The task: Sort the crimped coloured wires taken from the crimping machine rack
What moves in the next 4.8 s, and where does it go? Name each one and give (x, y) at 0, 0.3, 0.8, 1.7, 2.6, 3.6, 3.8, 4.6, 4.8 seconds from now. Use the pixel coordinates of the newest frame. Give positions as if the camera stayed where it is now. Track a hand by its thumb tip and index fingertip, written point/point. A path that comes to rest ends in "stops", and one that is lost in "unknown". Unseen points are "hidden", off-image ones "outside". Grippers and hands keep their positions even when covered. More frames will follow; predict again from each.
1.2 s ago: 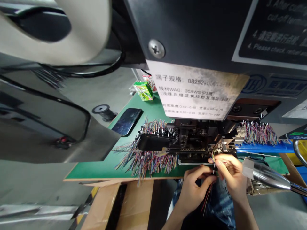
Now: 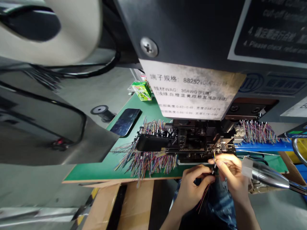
multicoloured wire bundle with black sleeve: (213, 171) (213, 171) (211, 177) (214, 171) (211, 172) (212, 171) (212, 171) (212, 181) (212, 173)
left hand: (212, 176)/(215, 179) (212, 175)/(214, 178) (211, 181)/(213, 184) (212, 175)/(215, 177) (210, 177)/(212, 180) (210, 175)/(213, 177) (211, 175)/(214, 177) (214, 184)/(213, 189) (211, 177)/(213, 180)
right hand: (216, 161)/(213, 159) (214, 160)/(211, 158) (214, 165)/(212, 168) (217, 160)/(212, 161) (215, 160)/(211, 159) (215, 159)/(213, 158) (214, 159)/(212, 159) (215, 167)/(215, 171) (215, 161)/(213, 161)

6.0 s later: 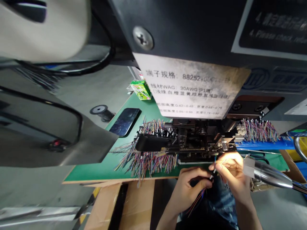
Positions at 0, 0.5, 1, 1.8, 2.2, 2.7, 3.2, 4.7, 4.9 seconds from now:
multicoloured wire bundle with black sleeve: (212, 177) (211, 170) (210, 173) (211, 171) (212, 188) (218, 186) (271, 184) hidden hidden
left hand: (213, 178)/(213, 184) (210, 174)/(213, 176) (209, 179)/(211, 181) (209, 175)/(212, 177) (214, 188)/(212, 191) (223, 198)/(203, 187) (224, 190)/(219, 192) (172, 159)/(173, 159) (171, 160)/(173, 168)
right hand: (215, 162)/(215, 164) (213, 158)/(211, 156) (214, 163)/(212, 162) (213, 158)/(210, 156) (217, 180)/(213, 172) (220, 194)/(214, 184) (272, 185)/(271, 185) unknown

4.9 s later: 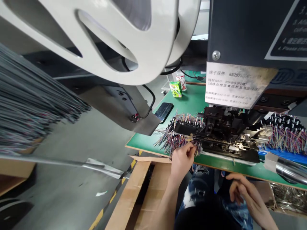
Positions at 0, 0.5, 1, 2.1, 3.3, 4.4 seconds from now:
multicoloured wire bundle with black sleeve: hidden hidden hidden (188, 149) (221, 183) (234, 181)
left hand: (193, 147)/(194, 154) (191, 148)/(192, 147) (191, 151)/(189, 159) (187, 153)/(184, 164) (222, 218)/(214, 210) (230, 176)/(230, 174)
right hand: (237, 183)/(225, 180) (214, 183)/(210, 187) (213, 183)/(211, 191) (207, 185)/(206, 194) (220, 181)/(222, 171) (235, 182)/(229, 184)

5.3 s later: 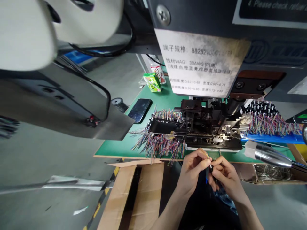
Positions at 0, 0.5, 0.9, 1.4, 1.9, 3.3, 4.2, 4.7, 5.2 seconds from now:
multicoloured wire bundle with black sleeve: (211, 168) (211, 168) (211, 167) (213, 167) (214, 165) (216, 162) (214, 157) stops
left hand: (213, 159)/(207, 164) (212, 158)/(206, 163) (210, 164)/(207, 170) (212, 163)/(211, 170) (213, 160)/(212, 166) (222, 169)/(218, 168) (219, 162)/(217, 164) (216, 164)/(216, 164) (217, 162)/(217, 161)
right hand: (212, 170)/(212, 170) (209, 172)/(209, 167) (211, 168)/(205, 164) (211, 170)/(206, 166) (213, 166)/(209, 161) (220, 155)/(219, 148) (216, 146)/(215, 144) (216, 146)/(214, 145) (218, 145)/(217, 143)

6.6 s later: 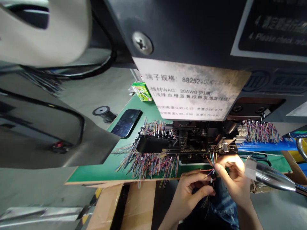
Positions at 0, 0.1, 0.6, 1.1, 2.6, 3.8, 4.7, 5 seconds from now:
left hand: (213, 189)/(213, 185) (213, 186)/(214, 181) (215, 182)/(214, 178) (214, 189)/(214, 185) (215, 189)/(214, 187) (214, 183)/(214, 178) stops
right hand: (215, 165)/(215, 167) (215, 163)/(215, 162) (214, 160)/(211, 158) (215, 164)/(212, 166) (216, 165)/(216, 168) (215, 159)/(212, 158) stops

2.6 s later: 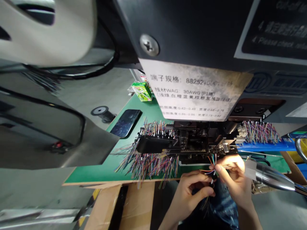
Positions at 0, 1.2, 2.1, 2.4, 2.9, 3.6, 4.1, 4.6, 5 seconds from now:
multicoloured wire bundle with black sleeve: (212, 181) (212, 176) (211, 176) (211, 175) (211, 182) (212, 174) (211, 179) (211, 175) (211, 174)
left hand: (215, 189)/(214, 187) (214, 183)/(214, 178) (213, 184)/(213, 177) (214, 182)/(214, 177) (213, 190)/(213, 187) (214, 178)/(214, 176) (214, 185)/(214, 183) (213, 180)/(214, 178) (213, 180)/(215, 176)
right hand: (216, 165)/(216, 168) (215, 160)/(212, 159) (214, 160)/(212, 159) (214, 160)/(212, 159) (217, 166)/(217, 172) (216, 158)/(213, 157) (215, 163)/(213, 165) (216, 160)/(213, 159) (216, 159)/(213, 158)

